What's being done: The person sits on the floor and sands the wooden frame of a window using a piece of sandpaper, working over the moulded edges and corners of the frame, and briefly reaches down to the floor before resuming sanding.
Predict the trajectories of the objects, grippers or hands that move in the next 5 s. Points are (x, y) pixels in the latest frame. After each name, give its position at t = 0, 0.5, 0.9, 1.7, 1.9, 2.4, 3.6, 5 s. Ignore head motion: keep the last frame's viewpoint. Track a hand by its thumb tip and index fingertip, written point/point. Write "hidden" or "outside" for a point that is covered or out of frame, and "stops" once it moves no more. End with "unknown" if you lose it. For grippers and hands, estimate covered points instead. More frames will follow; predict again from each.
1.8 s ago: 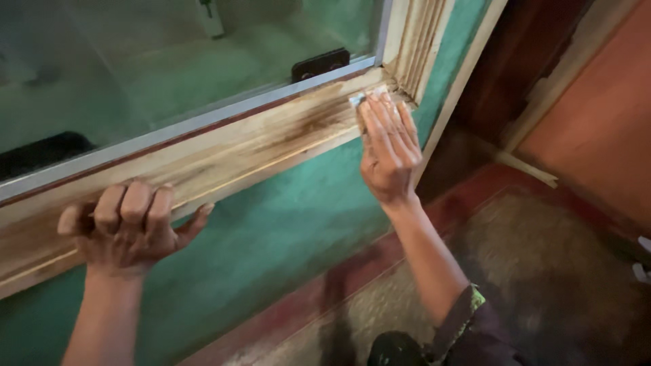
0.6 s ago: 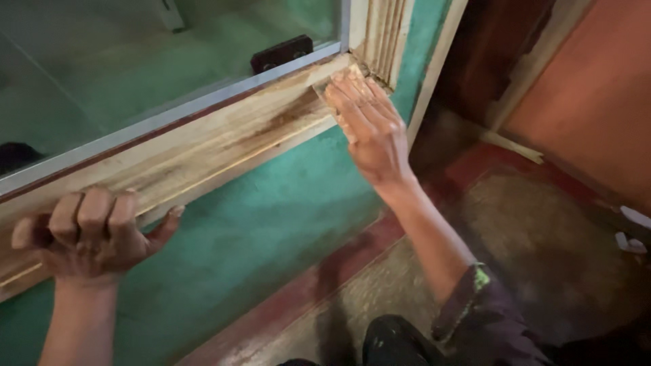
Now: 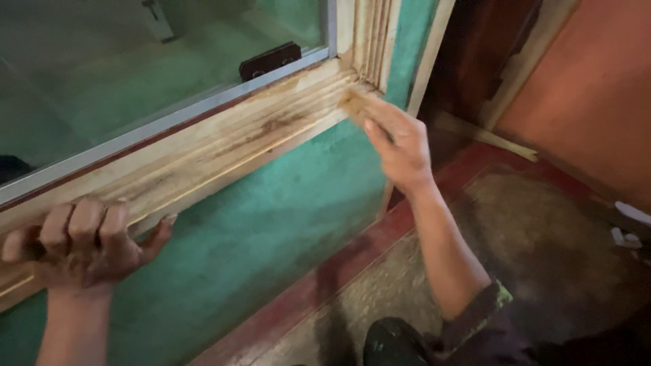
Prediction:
small flat tan sandpaper-like scraper: (359, 108) (416, 110) (404, 83) (402, 111) (419, 68) (402, 98) (349, 77) hidden
right hand: (368, 123)/(360, 95) (411, 124)/(418, 102) (397, 99)/(408, 79) (404, 125)/(399, 95) (437, 86)/(425, 56) (409, 102)/(389, 91) (344, 95)/(338, 72) (354, 127)/(336, 64)

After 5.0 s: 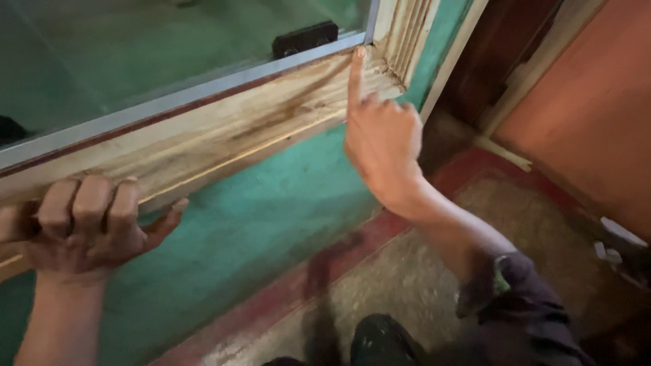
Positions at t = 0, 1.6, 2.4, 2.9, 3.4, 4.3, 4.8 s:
left hand: (174, 212)/(125, 198) outside outside outside outside outside outside

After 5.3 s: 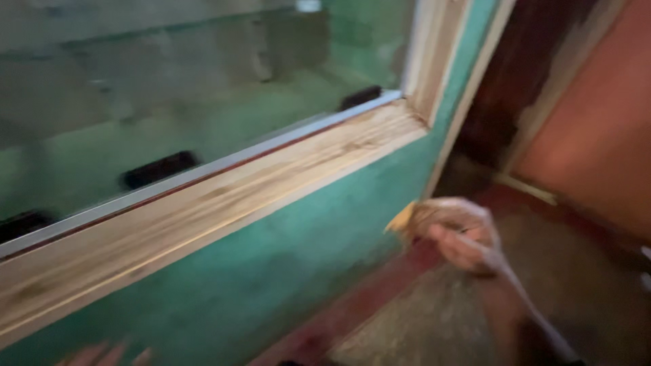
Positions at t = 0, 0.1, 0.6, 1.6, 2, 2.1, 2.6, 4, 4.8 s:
small flat tan sandpaper-like scraper: (409, 221) (465, 173) (392, 105) (385, 103) (392, 105) (394, 115) (393, 135) (385, 103) (412, 93)
left hand: (175, 323)/(156, 310) (223, 286)/(210, 272) (305, 195)/(290, 179) (304, 190)/(281, 173) (303, 194)/(281, 175) (301, 195)/(279, 177) (299, 194)/(275, 182) (299, 190)/(276, 180) (299, 197)/(275, 183)
right hand: (423, 230)/(410, 212) (467, 185)/(463, 170) (386, 115)/(385, 109) (378, 112)/(379, 101) (388, 118)/(388, 104) (391, 121)/(390, 108) (410, 136)/(410, 83) (379, 117)/(378, 107) (419, 103)/(415, 89)

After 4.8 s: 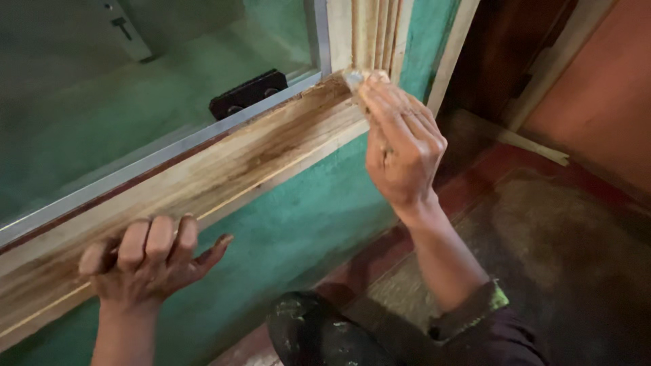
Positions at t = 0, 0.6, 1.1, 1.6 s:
small flat tan sandpaper-like scraper: (364, 89) (350, 118) (332, 98) (364, 120)
right hand: (377, 104)/(367, 84) (352, 129)/(345, 121) (323, 114)/(319, 105) (367, 132)/(355, 117)

